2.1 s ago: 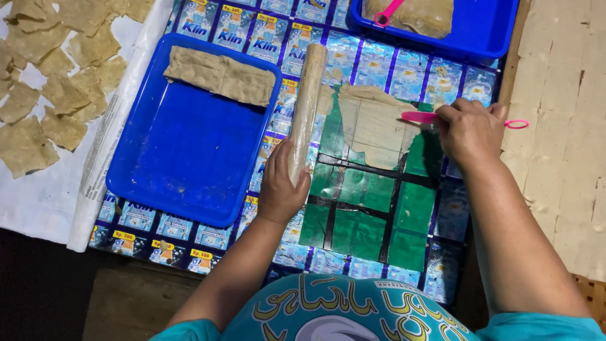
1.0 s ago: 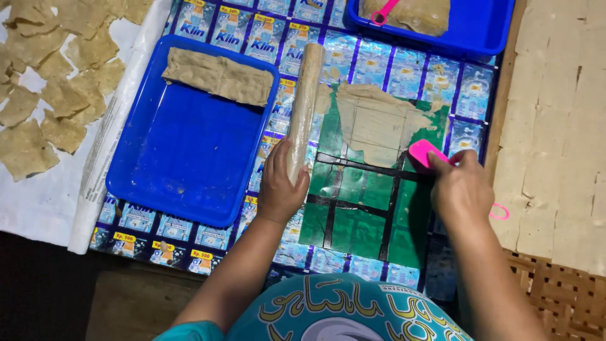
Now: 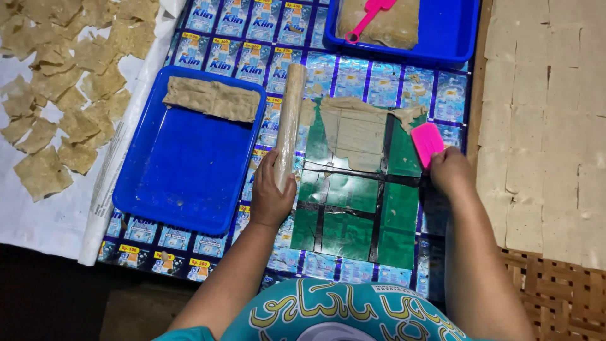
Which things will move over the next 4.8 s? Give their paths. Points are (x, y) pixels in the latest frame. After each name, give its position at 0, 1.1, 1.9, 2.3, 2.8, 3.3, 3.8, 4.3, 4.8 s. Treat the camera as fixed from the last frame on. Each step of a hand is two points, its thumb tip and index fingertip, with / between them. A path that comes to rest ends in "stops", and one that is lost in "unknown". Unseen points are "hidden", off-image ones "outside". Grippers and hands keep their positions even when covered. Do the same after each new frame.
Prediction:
pink plastic spatula: (438, 165) (357, 202) (376, 199) (434, 201) (424, 159) (408, 163) (418, 171) stops
thin square of dough: (360, 134) (360, 134) (360, 134) (360, 134) (377, 143) (339, 125) (381, 165) (508, 252) outside
left hand: (291, 177)/(278, 151) (289, 179)/(275, 152) (355, 186)/(349, 151) (352, 196)/(344, 167) (383, 165)/(373, 137) (348, 122)/(347, 119) (372, 155)/(374, 153) (425, 224)/(430, 212) (423, 230)/(430, 224)
right hand: (437, 156)/(441, 163) (361, 211)/(348, 190) (379, 209)/(372, 194) (426, 207)/(417, 196) (416, 150)/(416, 158) (397, 175)/(403, 157) (408, 178)/(408, 170) (532, 262)/(537, 254) outside

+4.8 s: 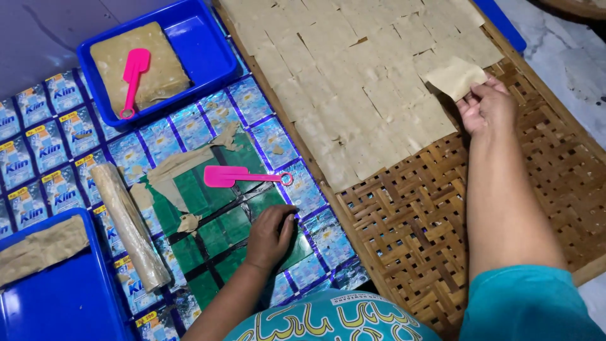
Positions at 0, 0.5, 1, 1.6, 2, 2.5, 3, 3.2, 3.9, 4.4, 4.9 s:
pink plastic spatula: (248, 177) (248, 177) (248, 177) (248, 177) (247, 188) (218, 234) (220, 216) (210, 197) (216, 176) (258, 150) (210, 179)
thin square of dough: (455, 78) (463, 103) (465, 107) (455, 113) hidden hidden hidden hidden hidden hidden hidden
left hand: (292, 219)/(293, 210) (293, 220)/(295, 212) (294, 221)/(296, 213) (269, 218)/(269, 204) (185, 248)/(165, 235) (189, 241)/(162, 228) (189, 241)/(166, 226) (191, 238)/(167, 224) (191, 237)/(173, 224) stops
right hand: (477, 86)/(486, 76) (480, 115)/(490, 106) (487, 119)/(487, 110) (319, 176)/(311, 167) (262, 190)/(264, 179) (251, 230)/(233, 226) (253, 207)/(231, 211) (243, 197)/(220, 194) (232, 181)/(232, 178) (266, 153)/(267, 151) (228, 187)/(233, 181)

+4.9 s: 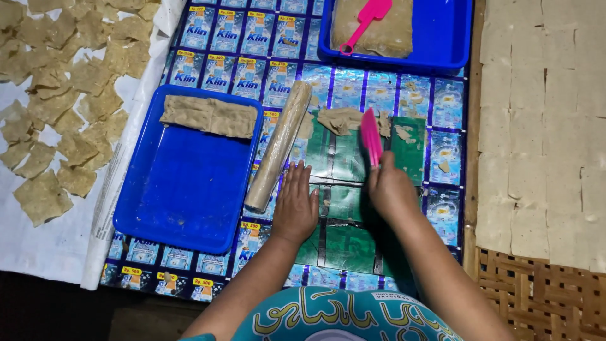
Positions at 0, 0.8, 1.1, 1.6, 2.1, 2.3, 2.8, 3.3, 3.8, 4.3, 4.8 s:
plastic-wrapped rolling pin: (279, 145) (279, 145) (279, 145) (279, 145) (279, 145) (279, 145) (279, 145) (279, 145) (279, 145) (272, 155) (320, 154)
pink plastic spatula: (376, 157) (377, 163) (393, 181) (408, 181) (385, 148) (401, 147) (449, 149) (442, 145) stops
leftover dough sheet: (348, 120) (360, 122) (360, 122) (360, 122) (353, 124) (370, 127) (363, 126) (359, 123) (368, 114) (356, 121) (356, 121)
left hand: (316, 189)/(309, 168) (311, 187)/(309, 164) (321, 141)/(327, 109) (331, 124)/(336, 115) (337, 129)/(338, 111) (363, 131)/(363, 115) (336, 127)/(347, 98) (352, 142)/(359, 114) (357, 129)/(363, 115) (321, 139)/(318, 109) (318, 172)/(321, 137)
right hand: (375, 171)/(380, 167) (378, 173)/(381, 171) (389, 196)/(388, 195) (400, 197)/(396, 198) (381, 168)/(381, 147) (395, 163)/(395, 149) (429, 158)/(435, 142) (366, 138)/(366, 124) (379, 129)/(371, 117) (381, 144)/(380, 116) (385, 126)/(381, 106)

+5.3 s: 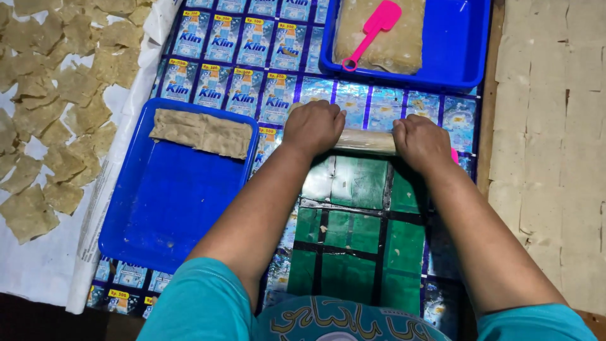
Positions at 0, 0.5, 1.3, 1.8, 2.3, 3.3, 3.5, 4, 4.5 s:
plastic-wrapped rolling pin: (364, 141) (364, 151) (358, 170) (355, 161) (354, 151) (348, 181) (349, 164) (353, 150) (345, 179)
left hand: (345, 112)/(335, 119) (338, 119)/(331, 123) (327, 154)/(321, 135) (331, 130)/(329, 108) (327, 114)/(321, 85) (329, 170)/(320, 146) (330, 137)/(322, 116) (328, 124)/(322, 91) (324, 179)/(309, 149)
right hand: (397, 125)/(404, 135) (398, 132)/(395, 106) (384, 167)/(397, 142) (389, 141)/(397, 117) (388, 122)/(395, 93) (372, 183)/(397, 153) (372, 146)/(394, 122) (379, 128)/(401, 99) (369, 188)/(390, 156)

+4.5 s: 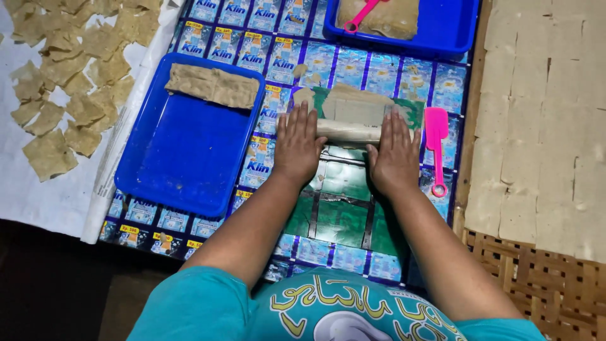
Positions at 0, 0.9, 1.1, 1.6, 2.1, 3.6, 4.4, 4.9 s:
plastic-wrapped rolling pin: (347, 133) (360, 125) (363, 115) (363, 114) (357, 134) (301, 109) stops
pink plastic spatula: (437, 151) (437, 151) (437, 151) (437, 151) (437, 151) (397, 194) (399, 157) (392, 140)
left hand: (327, 138)/(314, 110) (342, 123)/(332, 95) (347, 96)/(338, 74) (343, 83)/(339, 61) (329, 136)/(328, 112) (309, 164)/(299, 135) stops
right hand: (368, 146)/(387, 117) (379, 130)/(407, 105) (385, 103)/(412, 84) (388, 93)/(407, 69) (377, 148)/(399, 118) (395, 191)/(398, 205) (399, 151)/(400, 164) (392, 135)/(399, 142)

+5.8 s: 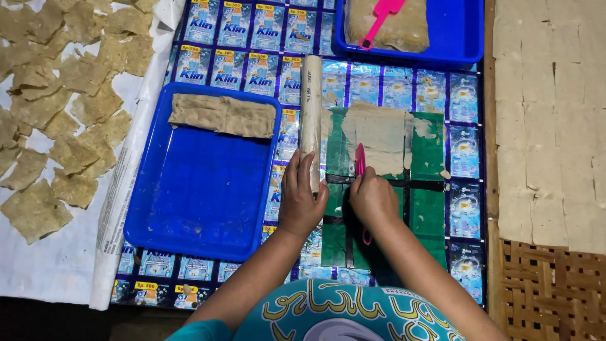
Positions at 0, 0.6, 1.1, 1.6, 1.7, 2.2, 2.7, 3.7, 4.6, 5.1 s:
pink plastic spatula: (363, 188) (362, 145) (450, 147) (457, 155) (453, 155) (401, 150) (460, 131) (439, 144) (448, 159) (431, 192)
right hand: (359, 179)/(364, 184) (359, 135)/(365, 139) (431, 143)/(438, 143) (437, 160)/(439, 158) (432, 159)/(434, 157) (384, 156)/(387, 156) (438, 131)/(442, 131) (424, 141)/(418, 128) (436, 151)/(425, 141) (427, 181)/(430, 191)

